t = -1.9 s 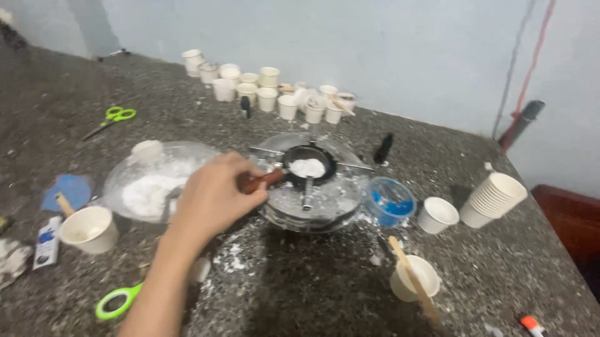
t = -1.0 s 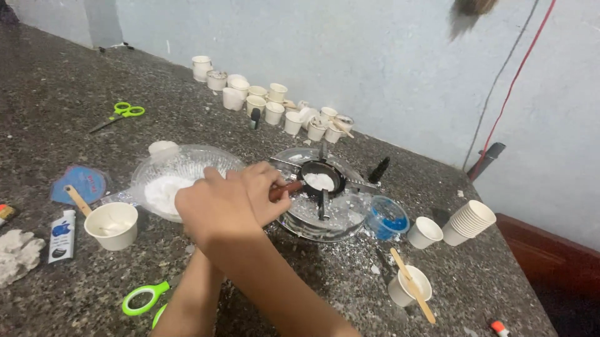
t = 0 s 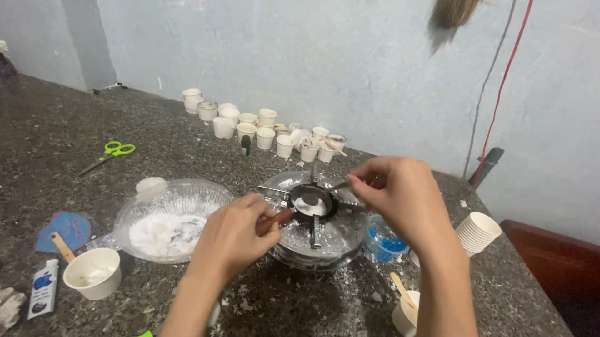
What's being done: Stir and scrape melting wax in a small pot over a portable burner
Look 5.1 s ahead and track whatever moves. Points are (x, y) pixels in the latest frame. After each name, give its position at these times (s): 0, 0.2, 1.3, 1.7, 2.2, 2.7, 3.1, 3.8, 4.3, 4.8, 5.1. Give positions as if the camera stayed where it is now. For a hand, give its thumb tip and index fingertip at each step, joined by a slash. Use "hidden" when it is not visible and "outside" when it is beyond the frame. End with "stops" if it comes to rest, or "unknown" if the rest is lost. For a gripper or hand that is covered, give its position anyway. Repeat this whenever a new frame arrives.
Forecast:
small metal spoon: (334, 189) (339, 195) (331, 192) (332, 192) (334, 187) (337, 193) (337, 195) (336, 206) (341, 192) (345, 194) (335, 193)
left hand: (273, 229)/(269, 229) (274, 229)/(272, 224) (274, 229)/(273, 218) (274, 230)/(275, 218) (275, 232)/(273, 221) (276, 230)/(271, 218) (277, 231)/(272, 220) stops
right hand: (351, 183)/(349, 189) (349, 184)/(347, 190) (340, 181)/(340, 186) (341, 185)/(341, 192) (349, 182)/(347, 187) (353, 186)/(349, 190) (349, 193)/(344, 198) (350, 206)/(346, 209) (356, 192)/(349, 193) (365, 189)/(354, 184) (348, 184)/(340, 181)

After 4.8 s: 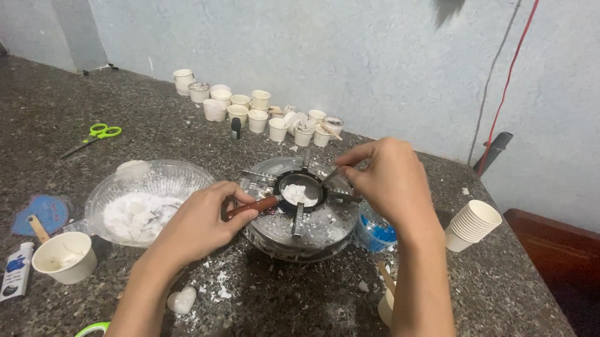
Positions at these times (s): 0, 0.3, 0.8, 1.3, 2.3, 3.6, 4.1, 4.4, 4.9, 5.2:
small metal spoon: (329, 177) (319, 176) (313, 178) (314, 179) (314, 176) (307, 178) (315, 176) (308, 189) (317, 182) (315, 180)
right hand: (349, 171)/(339, 166) (331, 166)/(325, 164) (323, 169)/(316, 177) (326, 165)/(316, 173) (326, 160)/(318, 167) (320, 158)/(312, 169) (324, 158)/(317, 169) (319, 165)/(313, 176) (326, 164)/(320, 173) (326, 165)/(319, 173)

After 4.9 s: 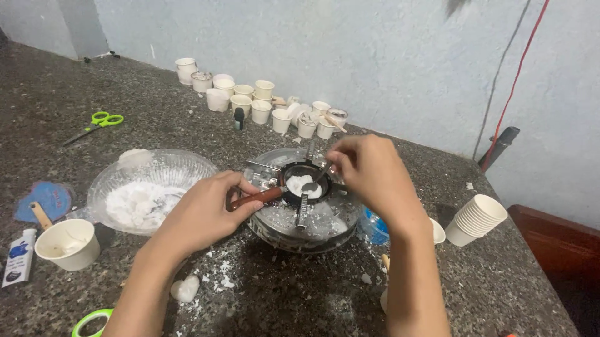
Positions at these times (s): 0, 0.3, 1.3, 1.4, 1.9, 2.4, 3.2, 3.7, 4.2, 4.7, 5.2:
right hand: (332, 155)/(326, 164) (332, 156)/(324, 164) (335, 162)/(327, 168) (334, 162)/(326, 168) (336, 161)/(329, 169) (328, 160)/(321, 165) (330, 162)/(324, 169) (338, 158)/(334, 167) (347, 154)/(344, 163) (335, 171)/(330, 179) (331, 166)/(326, 172)

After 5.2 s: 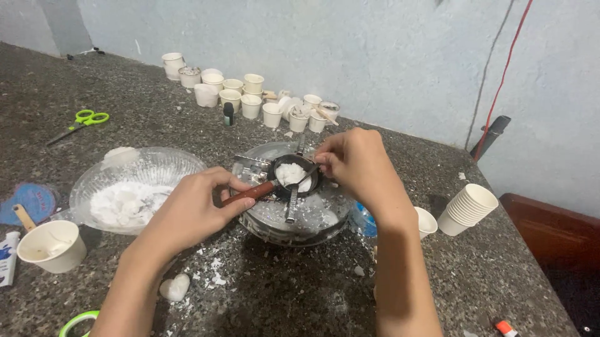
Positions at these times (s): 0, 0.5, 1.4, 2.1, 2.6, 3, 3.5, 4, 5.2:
small metal spoon: (310, 172) (311, 167) (323, 151) (313, 165) (310, 170) (318, 172) (312, 173) (322, 162) (304, 170)
right hand: (320, 159)/(316, 165) (325, 152)/(320, 162) (344, 140)/(336, 145) (326, 161)/(320, 165) (327, 159)/(321, 166) (333, 164)/(328, 173) (326, 165)/(324, 172) (337, 153)/(332, 159) (300, 142)/(303, 173)

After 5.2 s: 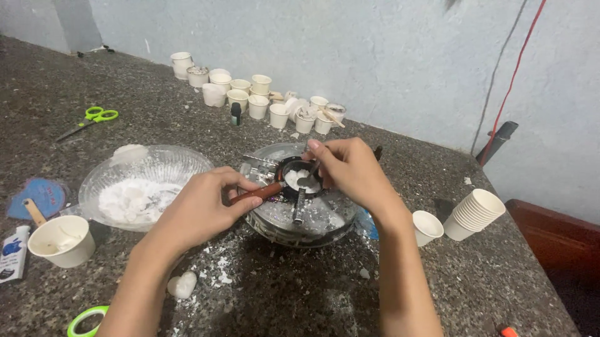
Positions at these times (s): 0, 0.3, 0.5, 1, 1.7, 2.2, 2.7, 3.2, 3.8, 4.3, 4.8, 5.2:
small metal spoon: (312, 171) (320, 160) (320, 162) (318, 164) (321, 164) (311, 170) (317, 167) (304, 178) (326, 169) (316, 171) (310, 172) (307, 173)
right hand: (310, 143)/(311, 174) (321, 127)/(319, 160) (321, 129)/(318, 158) (320, 136)/(319, 163) (322, 140)/(321, 167) (314, 154)/(311, 172) (319, 145)/(315, 162) (307, 162)/(302, 179) (324, 145)/(321, 166) (315, 148)/(314, 166) (308, 156)/(304, 172) (307, 160)/(302, 177)

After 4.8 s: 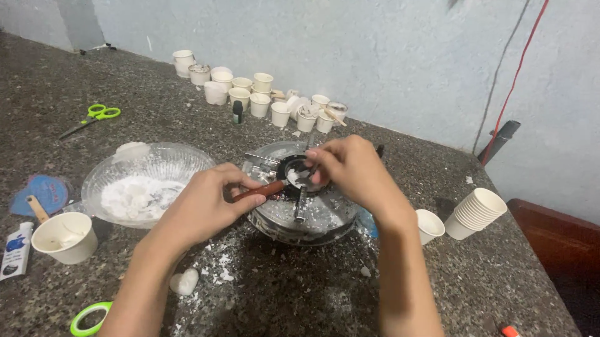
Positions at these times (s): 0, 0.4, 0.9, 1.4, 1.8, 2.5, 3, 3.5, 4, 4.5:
small black pot with wooden handle: (299, 175) (300, 174) (300, 175) (301, 174) (303, 173) (294, 170) (296, 167) stops
small metal spoon: (311, 170) (309, 171) (317, 165) (308, 166) (327, 160) (327, 168) (336, 171) (309, 177) (313, 169) (338, 159)
right hand: (309, 154)/(306, 171) (308, 158)/(304, 175) (315, 147)/(312, 165) (311, 160)/(305, 173) (340, 150)/(332, 162) (335, 164)/(343, 185) (352, 176)/(355, 192) (325, 206)/(314, 199) (327, 185)/(320, 188) (343, 162)/(343, 167)

